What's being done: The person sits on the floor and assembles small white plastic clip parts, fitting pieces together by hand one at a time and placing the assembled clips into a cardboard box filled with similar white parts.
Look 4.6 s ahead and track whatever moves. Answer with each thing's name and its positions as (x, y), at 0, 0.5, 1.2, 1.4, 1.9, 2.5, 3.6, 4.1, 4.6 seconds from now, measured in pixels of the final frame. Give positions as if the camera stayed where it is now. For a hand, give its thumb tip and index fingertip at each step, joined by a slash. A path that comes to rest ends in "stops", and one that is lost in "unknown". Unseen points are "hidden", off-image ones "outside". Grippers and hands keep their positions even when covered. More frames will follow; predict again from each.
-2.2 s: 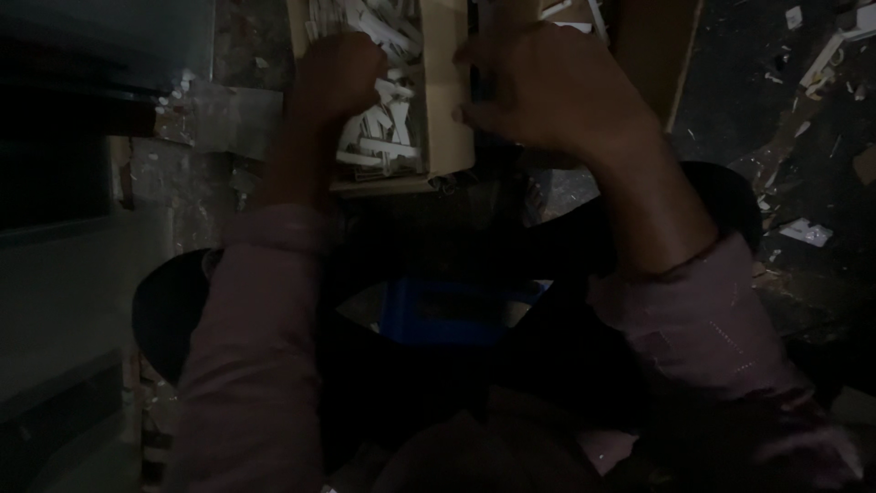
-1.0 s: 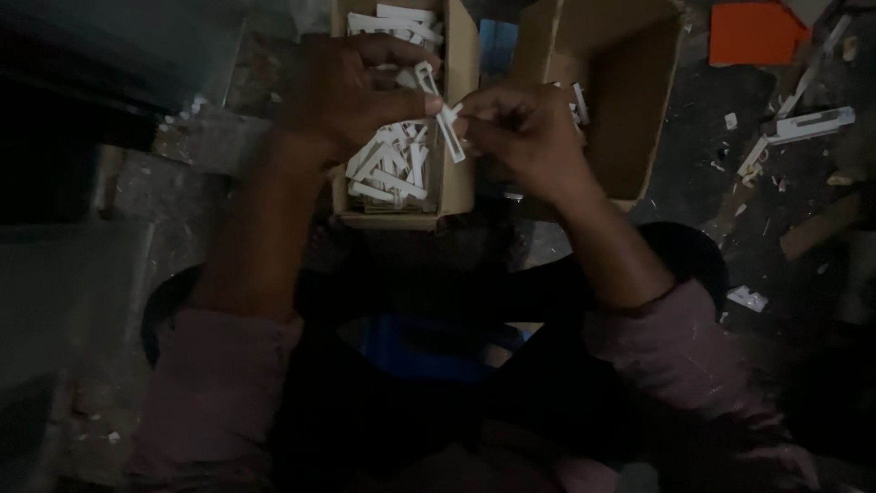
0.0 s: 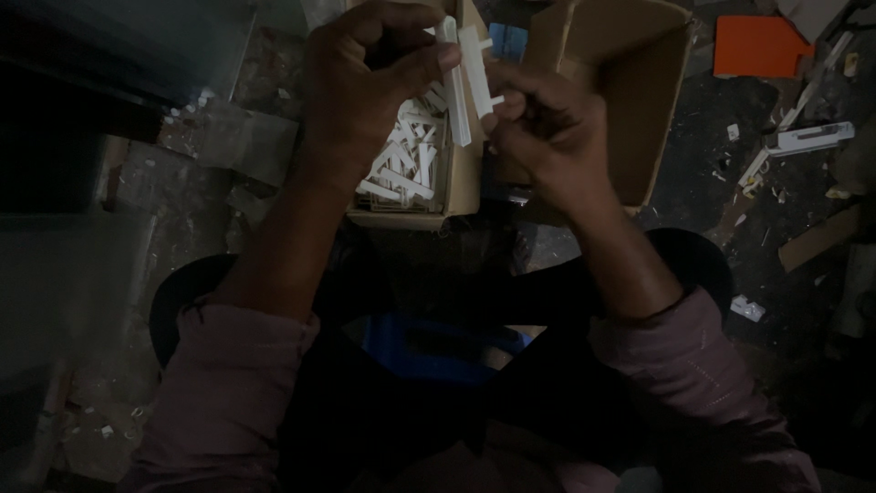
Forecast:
white slotted plastic clip housing: (456, 82) (467, 94) (460, 81) (463, 86) (467, 96) (461, 87) (464, 65) (461, 68) (473, 60)
white plastic clip insert with pegs: (478, 74) (479, 83) (485, 79) (482, 83) (480, 91) (469, 91) (469, 70) (466, 70) (478, 61)
left hand: (443, 57)/(433, 26) (450, 62)/(440, 44) (454, 75)/(444, 33) (458, 77)/(451, 29) (462, 84)/(458, 38) (460, 71)/(450, 37) (444, 50)/(439, 16) (419, 32)/(437, 35) (426, 32)/(440, 40)
right hand: (490, 121)/(490, 70) (492, 127)/(490, 79) (498, 117)/(494, 74) (495, 120)/(489, 79) (484, 127)/(488, 86) (474, 133)/(476, 91) (492, 117)/(478, 83) (491, 116)/(482, 88) (504, 106)/(495, 76)

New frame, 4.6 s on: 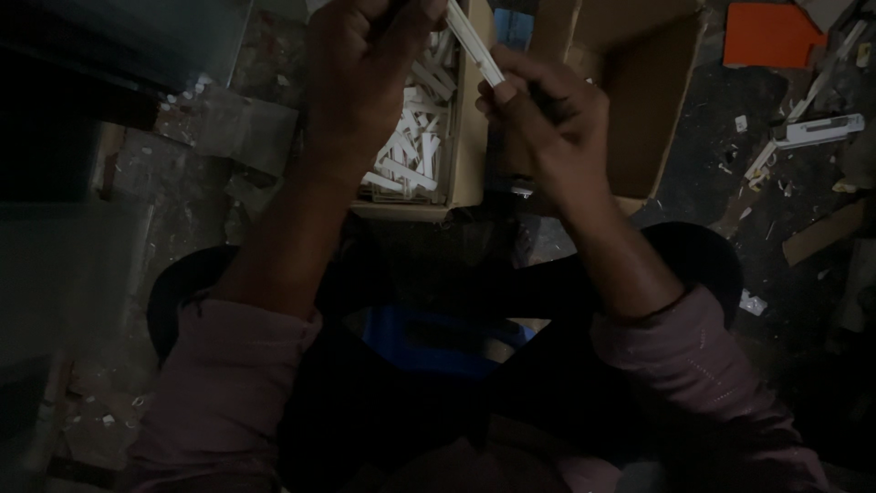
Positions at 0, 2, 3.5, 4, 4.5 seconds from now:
left hand: (424, 11)/(439, 20) (451, 72)/(440, 90) (438, 56)/(432, 59) (425, 92)/(418, 100) (443, 133)/(434, 145)
right hand: (504, 90)/(496, 58) (591, 97)/(620, 82) (528, 126)/(546, 89) (520, 129)/(541, 95) (520, 133)/(541, 96)

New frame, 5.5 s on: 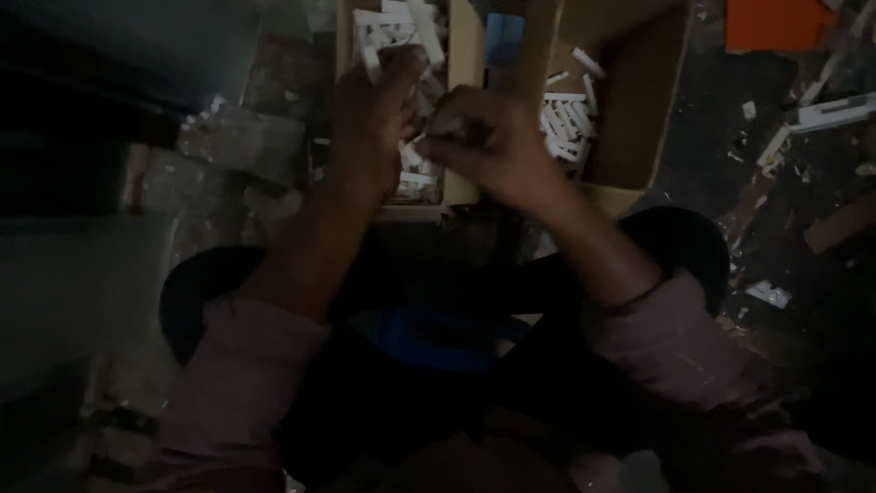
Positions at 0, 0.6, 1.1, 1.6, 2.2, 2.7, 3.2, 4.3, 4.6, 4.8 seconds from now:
white slotted plastic clip housing: (427, 30) (404, 5) (413, 3) (475, 22) (480, 21) (482, 35) (500, 54) (487, 41) (489, 41) (494, 43)
white plastic clip insert with pegs: hidden (418, 109) (500, 63) (512, 49) (512, 43) (512, 48) (506, 59) (513, 51) stops
left hand: (411, 63)/(410, 78) (387, 31)/(401, 17) (414, 41)/outside (475, 88)/(467, 64) (474, 89)/(467, 69) (483, 97)/(467, 35) (496, 122)/(490, 38) (489, 104)/(476, 33) stops
right hand: (429, 149)/(438, 138) (442, 156)/(427, 120) (519, 94)/(503, 85) (506, 83)/(526, 61) (524, 66)/(517, 75) (521, 63)/(517, 83) (510, 72)/(507, 88) (522, 67)/(513, 81) stops

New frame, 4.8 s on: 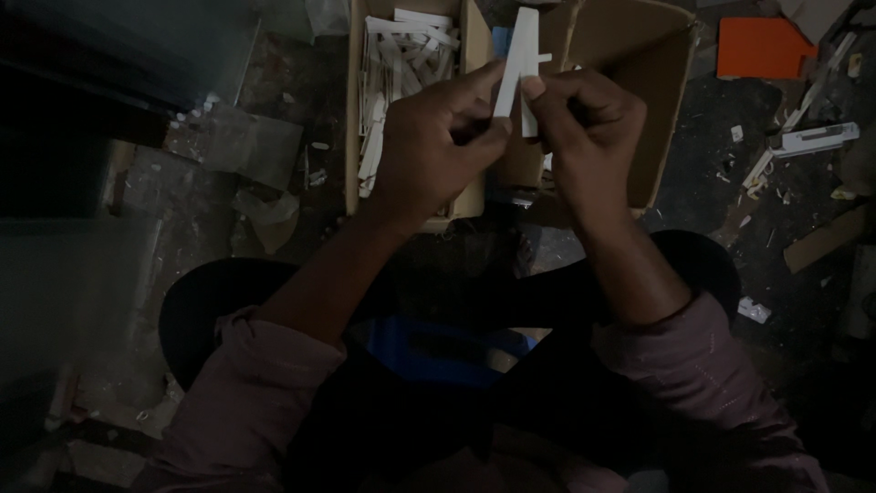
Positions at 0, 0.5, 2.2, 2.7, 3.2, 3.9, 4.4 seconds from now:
white slotted plastic clip housing: (513, 64) (521, 68) (519, 82) hidden hidden hidden hidden
left hand: (508, 128)/(501, 55) (512, 131)/(512, 60) (495, 106)/(491, 100) (459, 87)/(448, 82) (422, 75)/(424, 89) (409, 118)/(409, 111) (430, 91)/(424, 81)
right hand: (535, 86)/(527, 101) (533, 80)/(535, 105) (638, 55)/(642, 65) (638, 88)/(646, 67) (555, 113)/(565, 78) (509, 138)/(525, 109) (512, 136)/(521, 117)

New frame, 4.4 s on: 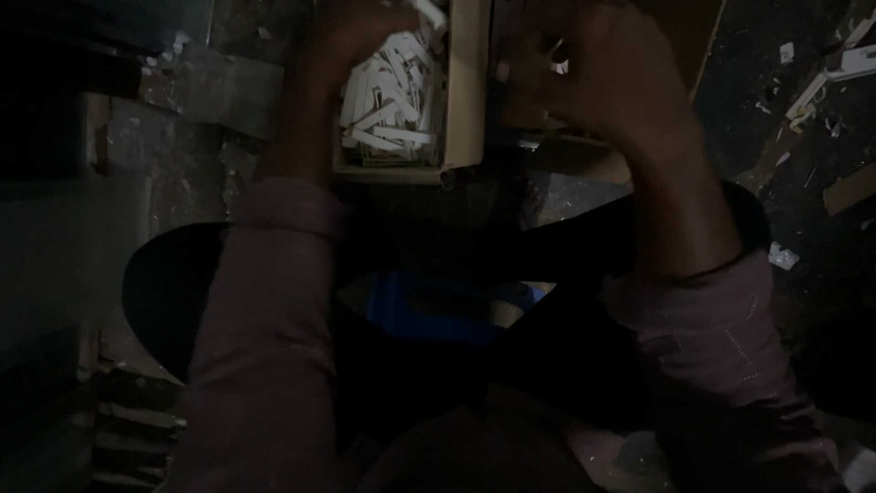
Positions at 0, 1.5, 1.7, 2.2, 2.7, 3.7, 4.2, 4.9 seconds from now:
white slotted plastic clip housing: (428, 12) outside outside outside outside outside outside outside
white plastic clip insert with pegs: hidden (400, 64) (406, 66) outside outside outside outside outside
left hand: (424, 16)/(416, 3) outside outside outside outside (475, 8)/outside (482, 9)/outside (499, 32)/outside
right hand: (516, 69)/(528, 45) (403, 109)/(434, 96) (425, 109)/(439, 81) (515, 14)/outside (529, 2)/outside (518, 11)/outside (519, 11)/outside (521, 11)/outside

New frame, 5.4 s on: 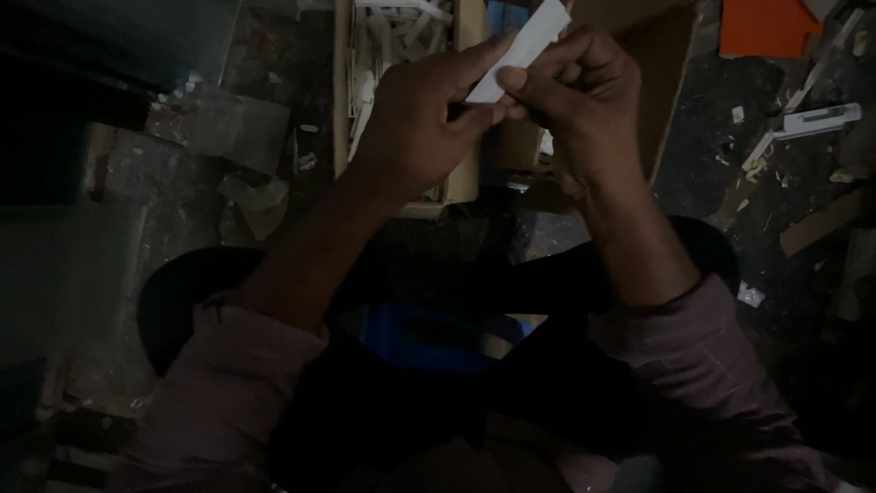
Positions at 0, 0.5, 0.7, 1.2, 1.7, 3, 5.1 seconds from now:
left hand: (507, 109)/(509, 26) (499, 106)/(511, 42) (496, 109)/(508, 46) (490, 102)/(505, 44) (500, 103)/(506, 48) (413, 89)/(416, 79) unknown
right hand: (518, 72)/(534, 71) (583, 37)/(566, 16) (572, 40)/(557, 29) (570, 48)/(562, 27) (583, 33)/(571, 19) (649, 54)/(663, 46) (557, 130)/(569, 92)

